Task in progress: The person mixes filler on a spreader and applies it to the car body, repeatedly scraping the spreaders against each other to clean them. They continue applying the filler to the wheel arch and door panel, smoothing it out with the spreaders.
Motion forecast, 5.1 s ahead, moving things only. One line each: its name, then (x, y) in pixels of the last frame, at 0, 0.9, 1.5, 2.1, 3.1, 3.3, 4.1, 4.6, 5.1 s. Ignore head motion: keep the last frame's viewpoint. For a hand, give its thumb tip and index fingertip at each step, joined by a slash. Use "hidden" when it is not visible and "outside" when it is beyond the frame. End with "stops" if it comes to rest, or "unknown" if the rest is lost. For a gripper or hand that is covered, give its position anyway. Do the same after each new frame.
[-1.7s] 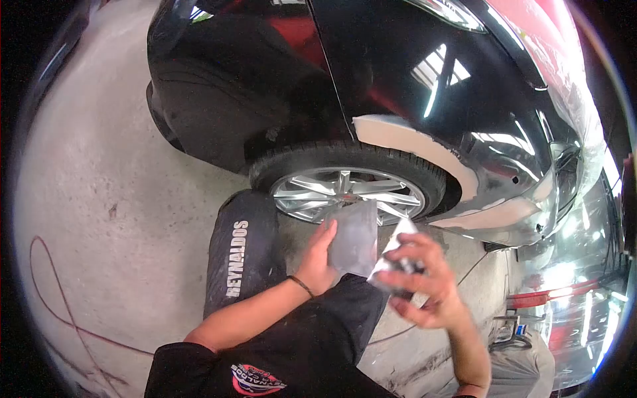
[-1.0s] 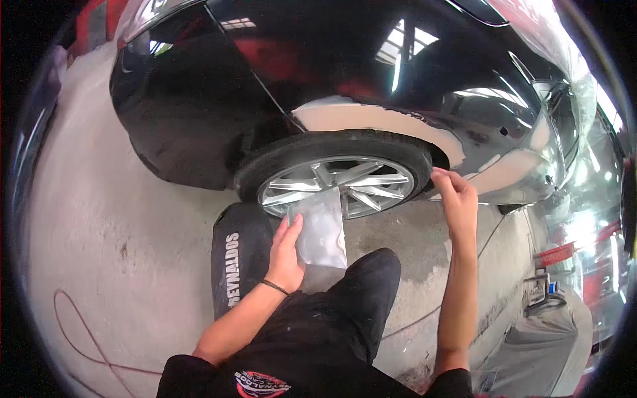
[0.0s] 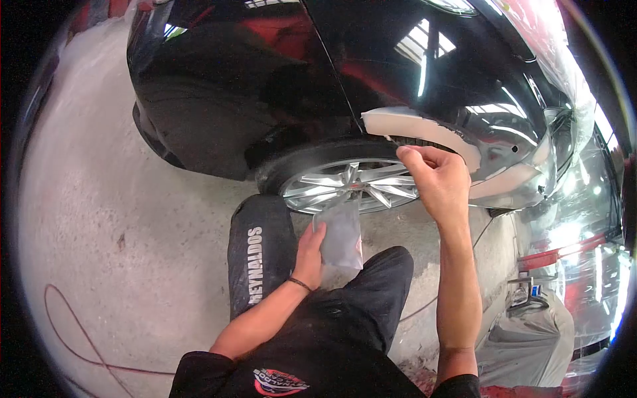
large metal filler spreader: (340, 235) (388, 232) (469, 221) (376, 228) (611, 162) hidden (608, 289) (602, 292) (563, 273)
small metal filler spreader: (395, 144) (420, 259) (438, 251) (463, 233) (609, 179) (627, 190) hidden (602, 234) (555, 238)
left hand: (323, 224)/(331, 215) (384, 216)/(383, 209) (473, 221)/(471, 197) (372, 210)/(369, 208) (615, 157)/(604, 146) unknown
right hand: (407, 150)/(410, 154) (409, 279)/(415, 260) (429, 270)/(437, 251) (479, 244)/(467, 225) (613, 201)/(615, 180) unknown

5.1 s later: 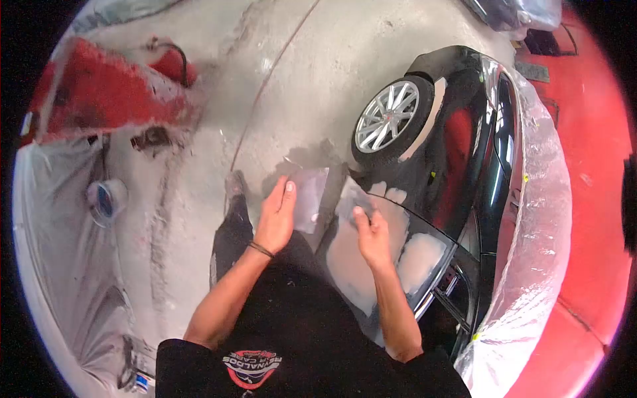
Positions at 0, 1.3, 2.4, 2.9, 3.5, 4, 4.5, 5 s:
large metal filler spreader: (304, 197) (268, 189) (267, 179) (267, 177) stops
small metal filler spreader: (354, 203) (400, 158) (401, 157) (397, 156) (396, 163) (401, 155) (397, 150) (398, 150)
left hand: (290, 183)/(290, 174) (260, 181)/(257, 185) (260, 171)/(260, 174) (261, 169)/(261, 172) (258, 168)/(257, 171) stops
right hand: (355, 214)/(355, 200) (405, 170)/(393, 157) (404, 167)/(395, 155) (399, 168)/(390, 154) (397, 171)/(392, 161) (404, 165)/(395, 155) (402, 161)/(391, 150) (402, 162)/(392, 150)

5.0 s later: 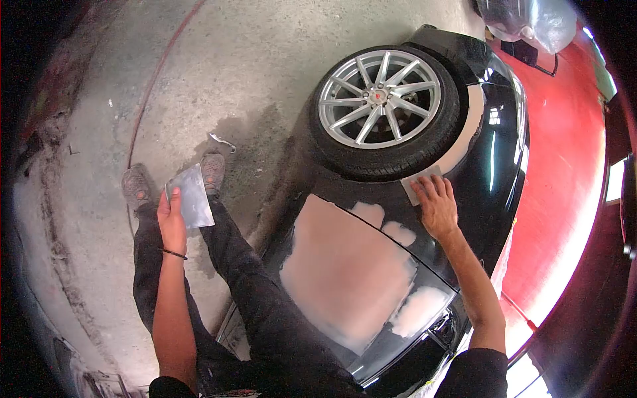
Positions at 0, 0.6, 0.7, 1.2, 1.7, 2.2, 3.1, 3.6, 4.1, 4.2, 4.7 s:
large metal filler spreader: (191, 198) (188, 195) (188, 195) (187, 195) (188, 198) (185, 200) (324, 255) (224, 255) (207, 252) (205, 253) (204, 247)
small metal filler spreader: (423, 184) (443, 198) (450, 186) (417, 198) (407, 189) (414, 217) (394, 254) (429, 202) (413, 189) (413, 199) (415, 198)
left hand: (174, 188)/(174, 185) (169, 188)/(170, 182) (169, 187)/(170, 182) (167, 187)/(167, 184) (170, 189)/(163, 187) (167, 192)/(167, 187) (313, 244)/(314, 225) (211, 254)/(204, 245) (193, 250)/(191, 242) (192, 250)/(190, 242) (188, 245)/(189, 238)
right hand: (425, 203)/(415, 181) (442, 214)/(436, 192) (447, 201)/(443, 179) (413, 213)/(409, 190) (408, 207)/(398, 185) (410, 233)/(406, 212) (374, 282)/(372, 263) (411, 215)/(416, 199) (395, 203)/(400, 188) (398, 212)/(402, 197) (399, 212)/(402, 199)

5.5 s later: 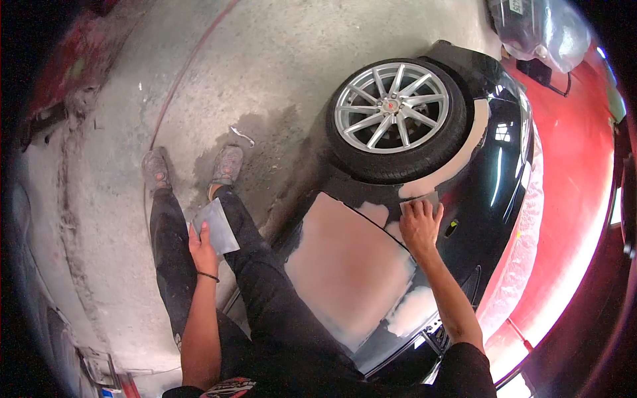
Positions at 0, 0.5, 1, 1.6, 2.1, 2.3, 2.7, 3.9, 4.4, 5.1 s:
large metal filler spreader: (215, 227) (216, 225) (216, 223) (214, 225) (211, 224) (211, 224) (209, 223) outside outside (556, 308)
small metal filler spreader: (420, 206) (429, 191) (452, 196) (431, 217) (437, 196) (407, 207) (438, 197) outside (508, 358) (512, 347)
right hand: (405, 218)/(409, 204) (414, 199)/(419, 184) (434, 204)/(442, 189) (414, 218)/(423, 206) (440, 207)/(446, 192) (411, 218)/(419, 203) (441, 207)/(445, 195) outside (508, 367)/(507, 348) (512, 343)/(515, 334)

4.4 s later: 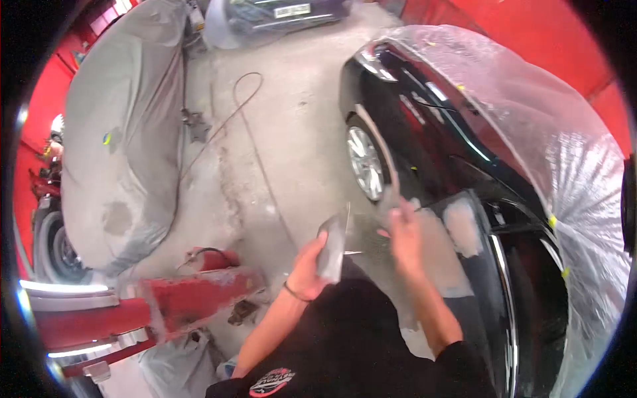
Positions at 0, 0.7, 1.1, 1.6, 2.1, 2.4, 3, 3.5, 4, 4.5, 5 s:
large metal filler spreader: (332, 249) (400, 128) (403, 152) (359, 221) (394, 242) (446, 162) (459, 137) (460, 144) (455, 147) stops
small metal filler spreader: (390, 207) (401, 194) (373, 214) (367, 260) (369, 259) (391, 276) (467, 274) (469, 258) (464, 253) (453, 221) (457, 244)
left hand: (322, 229)/(336, 232) (388, 119)/(392, 115) (396, 137)/(402, 141) (368, 208)/(370, 208) (406, 230)/(408, 225) (449, 144)/(451, 148) (452, 125)/(459, 122) (454, 131)/(463, 129) (448, 136)/(456, 133) stops
right hand: (397, 209)/(390, 203) (411, 188)/(404, 184) (385, 217)/(378, 209) (366, 264)/(376, 262) (360, 271)/(377, 250) (394, 283)/(401, 276) (463, 273)/(468, 271) (464, 260)/(475, 257) (462, 253)/(473, 250) (446, 230)/(454, 221) (453, 257)/(460, 243)

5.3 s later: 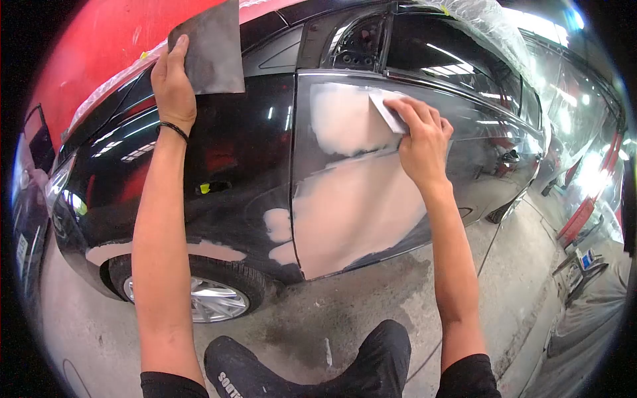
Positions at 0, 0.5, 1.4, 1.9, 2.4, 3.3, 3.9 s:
large metal filler spreader: (210, 51) (210, 51) (210, 54) (210, 52) (209, 47) (340, 270) (314, 324)
small metal filler spreader: (390, 111) (396, 124) (377, 100) (393, 99) (402, 184) (399, 268) (430, 116)
left hand: (180, 43)/(192, 38) (179, 44)/(192, 35) (183, 42)/(196, 33) (182, 43)/(194, 34) (179, 35)/(194, 38) (334, 263)/(332, 245) (312, 321)/(303, 310)
right hand: (412, 127)/(390, 105) (421, 136)/(395, 116) (388, 127)/(384, 96) (412, 122)/(398, 94) (410, 200)/(408, 167) (401, 284)/(389, 268) (437, 130)/(430, 105)

